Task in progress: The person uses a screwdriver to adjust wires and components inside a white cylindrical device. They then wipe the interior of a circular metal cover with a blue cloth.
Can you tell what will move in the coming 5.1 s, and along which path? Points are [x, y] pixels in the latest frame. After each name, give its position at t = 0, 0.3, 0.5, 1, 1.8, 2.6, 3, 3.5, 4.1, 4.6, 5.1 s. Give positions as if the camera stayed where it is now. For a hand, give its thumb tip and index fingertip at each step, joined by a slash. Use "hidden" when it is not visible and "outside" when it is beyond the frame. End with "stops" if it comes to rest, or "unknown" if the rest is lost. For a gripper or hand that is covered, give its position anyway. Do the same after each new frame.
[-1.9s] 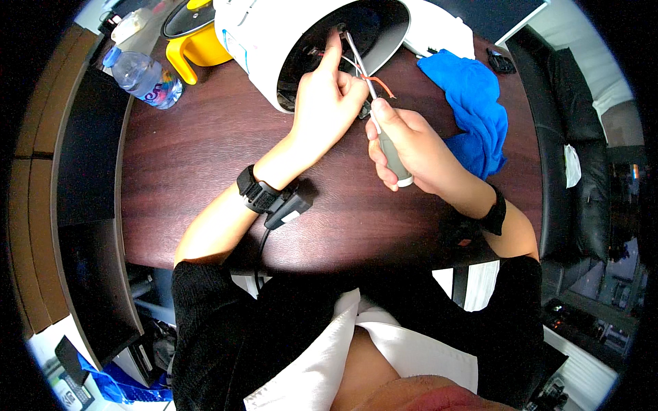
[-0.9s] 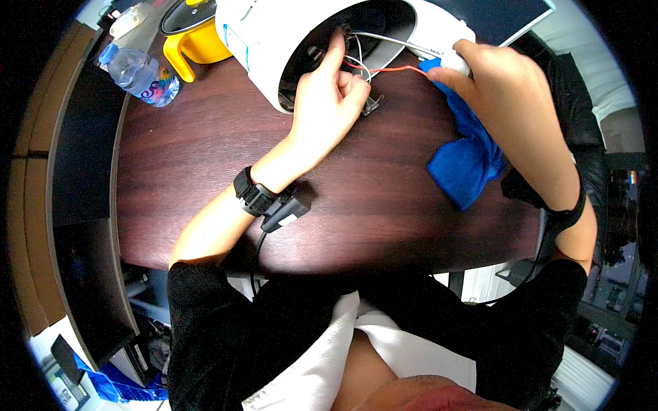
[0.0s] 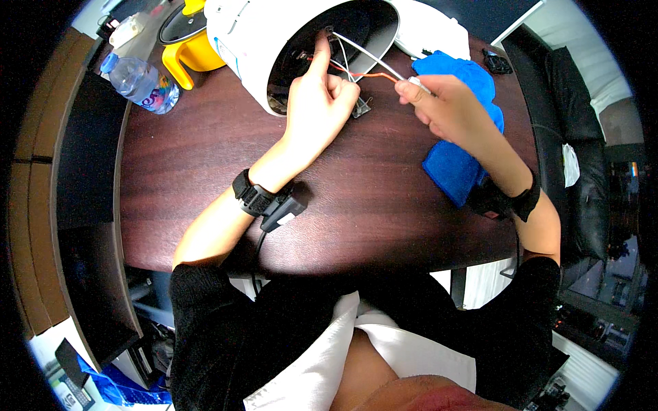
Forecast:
screwdriver with gray and white handle: [410, 83] [391, 102] [379, 107] [425, 76] [421, 72] [408, 83] [381, 106] [415, 97] [423, 66] [413, 80] [372, 110]
right hand: [394, 86]/[414, 107] [386, 88]/[380, 120] [385, 88]/[368, 127] [413, 89]/[443, 84] [404, 85]/[433, 83] [395, 84]/[415, 108] [383, 92]/[374, 127] [403, 104]/[418, 108] [419, 80]/[440, 67] [400, 89]/[420, 98] [382, 94]/[363, 132]

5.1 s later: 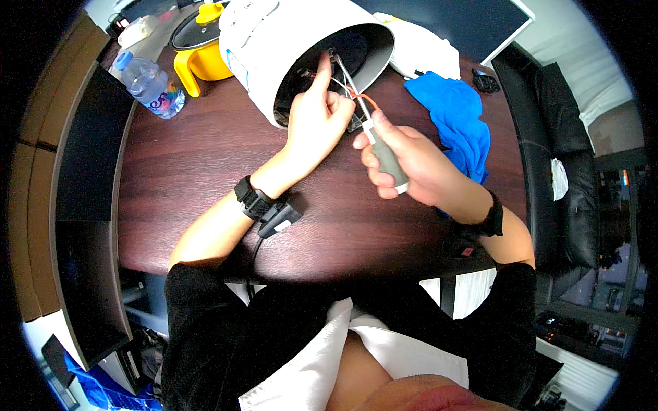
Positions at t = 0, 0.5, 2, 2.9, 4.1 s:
screwdriver with gray and white handle: [368, 124] [411, 100] [407, 97] [401, 122] [379, 121]
right hand: [377, 110]/[359, 145] [401, 110]/[426, 108] [395, 107]/[422, 111] [399, 114]/[402, 137] [381, 105]/[373, 143]

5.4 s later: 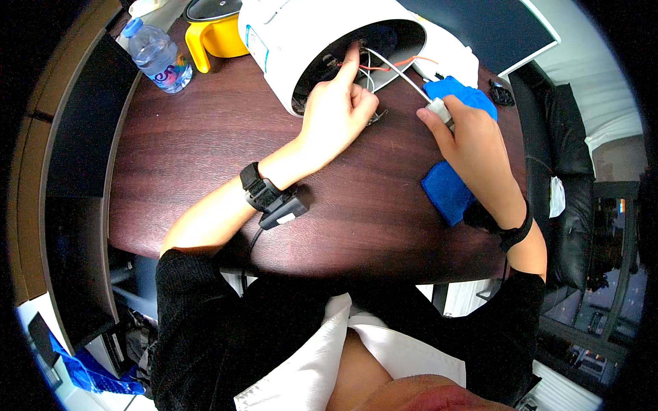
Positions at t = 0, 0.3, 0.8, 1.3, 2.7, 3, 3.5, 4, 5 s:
screwdriver with gray and white handle: [433, 105] [429, 108] [402, 131] [439, 108] [394, 124] [426, 132] [453, 157] stops
white cylindrical appliance body with wires: [327, 43] [327, 43] [327, 43] [327, 43] [327, 43] [327, 43] [338, 43] [346, 41] [339, 45]
left hand: [367, 95]/[351, 44] [368, 97]/[353, 43] [370, 99]/[353, 46] [370, 98]/[353, 44] [373, 100]/[357, 45] [369, 91]/[353, 43] [367, 85]/[357, 47] [366, 110]/[343, 61] [366, 127]/[336, 63]
right hand: [420, 114]/[447, 121] [412, 113]/[434, 132] [406, 120]/[399, 153] [425, 116]/[449, 120] [408, 105]/[385, 146] [437, 120]/[417, 160] [459, 151]/[444, 177] stops

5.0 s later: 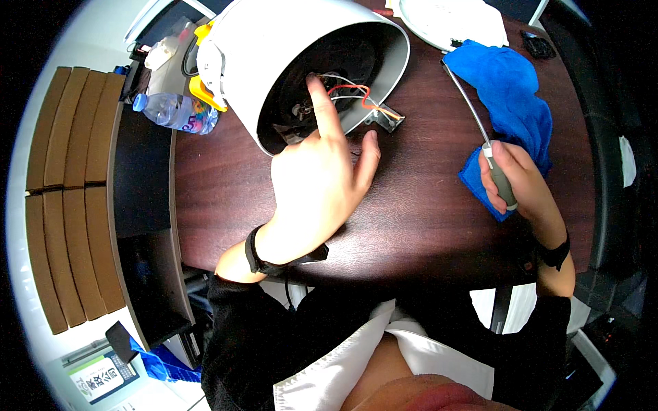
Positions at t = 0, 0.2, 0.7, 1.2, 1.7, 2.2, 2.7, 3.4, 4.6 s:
screwdriver with gray and white handle: [487, 147] [487, 147] [486, 147] [486, 147] [476, 156] [471, 174] [497, 143] [462, 123] [452, 131]
white cylindrical appliance body with wires: [304, 62] [304, 61] [296, 70] [296, 70] [296, 70] [303, 69] [328, 46] [328, 54] [322, 50]
left hand: [367, 136]/[307, 82] [363, 132]/[307, 79] [356, 134]/[335, 123] [191, 108]/[220, 125] [257, 77]/[231, 50] [277, 116]/[238, 41] [309, 95]/[260, 30] [303, 94]/[250, 33] [305, 100]/[256, 37]
right hand: [489, 139]/[484, 170] [488, 140]/[484, 170] [489, 139]/[484, 168] [488, 139]/[481, 166] [474, 160]/[480, 178] [467, 184]/[483, 186] [493, 148]/[500, 162] [456, 126]/[467, 106] [434, 97]/[426, 82]

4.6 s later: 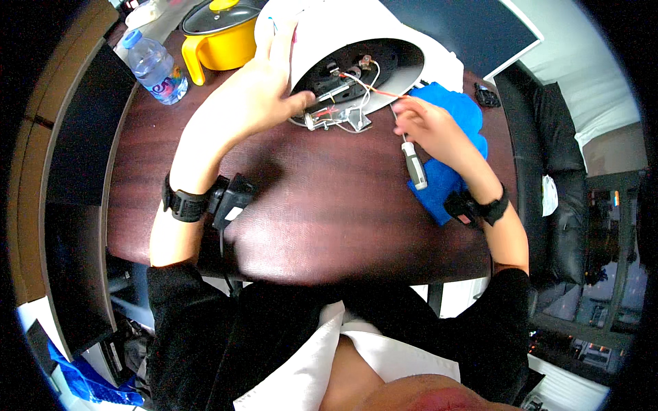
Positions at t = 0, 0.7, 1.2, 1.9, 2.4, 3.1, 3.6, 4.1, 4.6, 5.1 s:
white cylindrical appliance body with wires: [339, 53] [334, 49] [342, 51] [314, 61] stops
blue cloth: [458, 142] [458, 142] [454, 160] [457, 187] [458, 184] [484, 180] [553, 175] [458, 187] [453, 158] [455, 163]
round white cover: [437, 62] [437, 62] [437, 62] [437, 62] [426, 67] [457, 137] [426, 179] [404, 181] [394, 177] [394, 178]
left hand: [306, 90]/[294, 19] [272, 26]/[283, 52] [305, 31]/[270, 26] [454, 151]/[451, 104] [420, 99]/[423, 80] [431, 163]/[438, 156] [369, 216]/[386, 190] [356, 237]/[378, 180] [372, 241]/[375, 184] [368, 240]/[377, 188]
right hand: [400, 118]/[395, 106] [402, 19]/[382, 30] [447, 123]/[446, 98] [469, 146]/[475, 127] [471, 149]/[472, 129] [525, 160]/[523, 142] [581, 182]/[588, 169] [441, 169]/[433, 143] [415, 166]/[414, 161] [423, 170]/[422, 162]

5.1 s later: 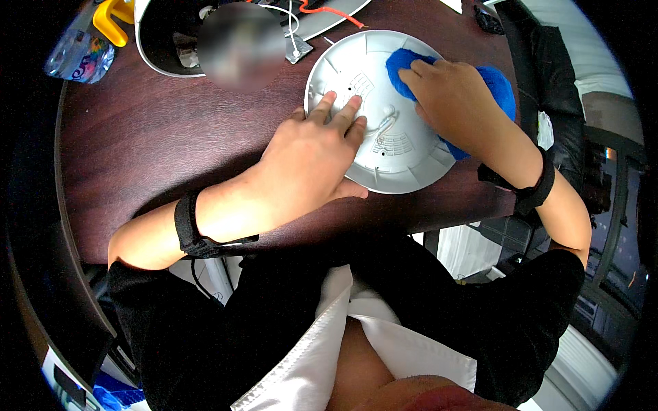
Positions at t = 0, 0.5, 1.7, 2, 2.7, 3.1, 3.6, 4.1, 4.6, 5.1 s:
screwdriver with gray and white handle: [330, 42] [330, 42] [330, 42] [330, 42] [330, 42] [330, 42] [330, 42] [330, 42] [330, 42] [345, 103]
blue cloth: [458, 90] [458, 101] [463, 82] [435, 87] [433, 92] [440, 97] [439, 97] [447, 96] [463, 115] [473, 135]
round white cover: [383, 111] [386, 116] [396, 120] [394, 120] [388, 117] [389, 119] [395, 121] [397, 119] [413, 118] [433, 125]
left hand: [353, 186]/[359, 121] [351, 186]/[361, 124] [351, 186]/[367, 123] [351, 189]/[367, 124] [347, 183]/[364, 123] [350, 182]/[365, 121] [352, 179]/[367, 122] [353, 176]/[372, 124] [363, 180]/[381, 136] [317, 111]/[315, 97]
right hand: [419, 96]/[417, 87] [424, 108]/[419, 98] [417, 108]/[402, 75] [415, 125]/[399, 79] [411, 142]/[393, 121] [425, 144]/[398, 123] [425, 146]/[398, 125] [434, 146]/[407, 125] [453, 147]/[443, 113] [457, 153]/[461, 121]

